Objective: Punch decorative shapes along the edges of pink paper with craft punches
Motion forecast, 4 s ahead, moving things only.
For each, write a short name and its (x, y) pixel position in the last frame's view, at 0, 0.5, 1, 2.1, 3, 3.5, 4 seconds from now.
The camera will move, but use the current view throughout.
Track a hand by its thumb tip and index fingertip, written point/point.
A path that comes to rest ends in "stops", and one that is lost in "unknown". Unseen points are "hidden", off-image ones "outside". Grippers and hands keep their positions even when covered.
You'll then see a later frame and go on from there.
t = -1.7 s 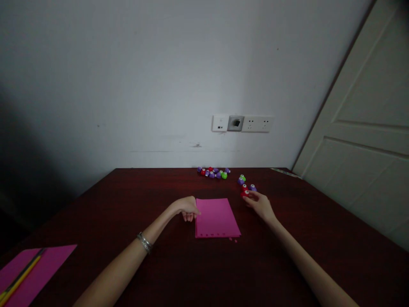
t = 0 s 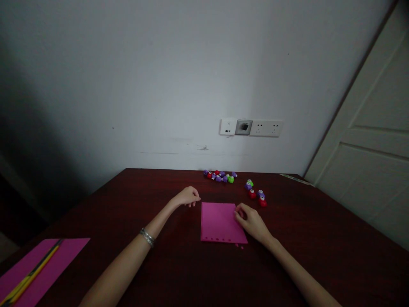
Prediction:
purple craft punch: (206, 173) (206, 173) (206, 173) (206, 171) (218, 174) (223, 185) (234, 203)
left hand: (200, 199)/(198, 202) (197, 183)/(198, 181) (207, 171)/(204, 171) (207, 171)/(205, 172) (216, 180)/(216, 175) (221, 192)/(220, 186) (232, 211)/(234, 203)
right hand: (237, 213)/(237, 216) (238, 212)/(239, 215) (238, 211)/(240, 215) (239, 210)/(240, 213) (238, 213)/(239, 216) (238, 201)/(232, 209) (238, 200)/(231, 209)

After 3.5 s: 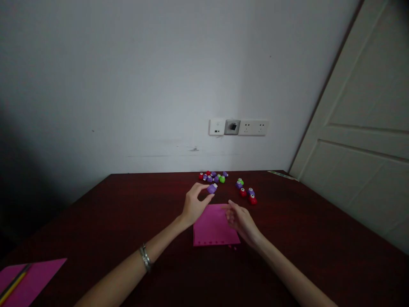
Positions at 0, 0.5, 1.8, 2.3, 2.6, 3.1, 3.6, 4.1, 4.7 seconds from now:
pink paper sheet with punched edge: (213, 224) (213, 224) (213, 224) (213, 224) (213, 224) (213, 224) (213, 222) (215, 207) (217, 209)
purple craft punch: (212, 188) (225, 206) (229, 206) (229, 206) (229, 207) (228, 208) (227, 207) (235, 200) (233, 200)
left hand: (212, 195)/(211, 189) (223, 213)/(225, 205) (195, 207)/(196, 207) (193, 206)/(195, 200) (196, 208)/(198, 200) (197, 251)/(198, 232) (198, 227)/(202, 231) (198, 208)/(202, 209) (194, 197)/(200, 206)
right hand: (229, 202)/(224, 210) (229, 201)/(222, 212) (233, 202)/(228, 210) (232, 202)/(227, 210) (232, 202)/(227, 210) (230, 203)/(227, 211) (230, 202)/(227, 210) (239, 196)/(234, 206) (235, 201)/(233, 207)

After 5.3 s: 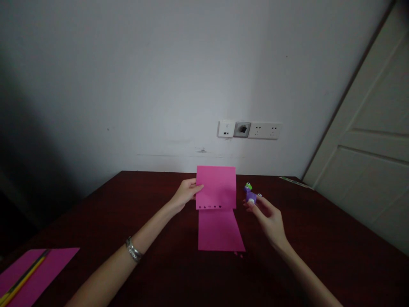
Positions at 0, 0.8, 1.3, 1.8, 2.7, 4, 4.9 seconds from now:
purple craft punch: (251, 198) (227, 216) (228, 216) (229, 215) (229, 214) (232, 213) (232, 213)
right hand: (249, 203)/(247, 199) (226, 222)/(223, 217) (228, 220)/(225, 219) (228, 219)/(226, 219) (229, 218)/(227, 218) (233, 216)/(230, 213) (234, 216)/(231, 214)

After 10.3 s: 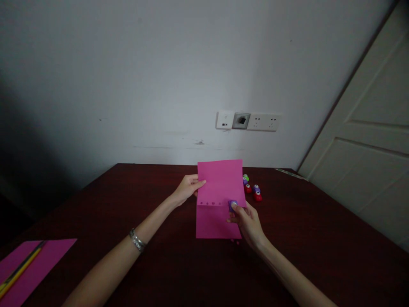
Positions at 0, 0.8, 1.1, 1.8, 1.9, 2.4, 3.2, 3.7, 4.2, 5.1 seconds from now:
pink paper sheet with punched edge: (221, 182) (221, 182) (220, 182) (216, 177) (215, 176) (210, 175) (212, 205) (213, 211) (213, 213) (213, 216)
purple craft punch: (233, 206) (233, 205) (230, 206) (225, 211) (225, 211) (226, 205) (244, 199) (240, 202) (251, 201) (254, 200)
left hand: (207, 182)/(209, 180) (206, 181)/(209, 180) (206, 180)/(209, 179) (202, 177)/(204, 174) (201, 176)/(203, 173) (197, 174)/(200, 171) (203, 200)/(205, 198) (200, 209)/(192, 213) (201, 211)/(190, 212) (194, 197)/(193, 192)
right hand: (234, 205)/(232, 204) (233, 204)/(231, 206) (230, 206)/(229, 208) (225, 215)/(224, 212) (224, 214)/(224, 211) (226, 211)/(225, 202) (241, 197)/(239, 193) (237, 201)/(237, 205) (248, 202)/(250, 201) (242, 204)/(239, 201)

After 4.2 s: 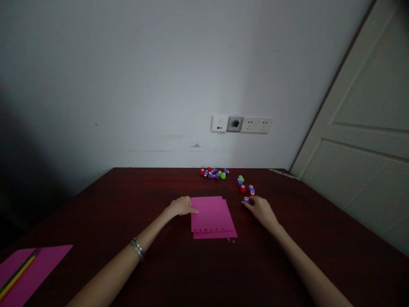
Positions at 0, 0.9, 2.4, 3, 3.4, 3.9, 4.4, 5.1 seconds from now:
pink paper sheet with punched edge: (210, 214) (210, 217) (213, 222) stops
left hand: (198, 212)/(187, 213) (191, 198)/(190, 194) (199, 201)/(203, 199) (196, 179)/(197, 175) (199, 177)/(201, 169) (203, 174)/(203, 168) (203, 174)/(203, 169) (201, 174)/(198, 166)
right hand: (243, 202)/(245, 201) (237, 204)/(235, 201) (230, 231)/(222, 207) (236, 207)/(229, 201) (238, 203)/(232, 199) stops

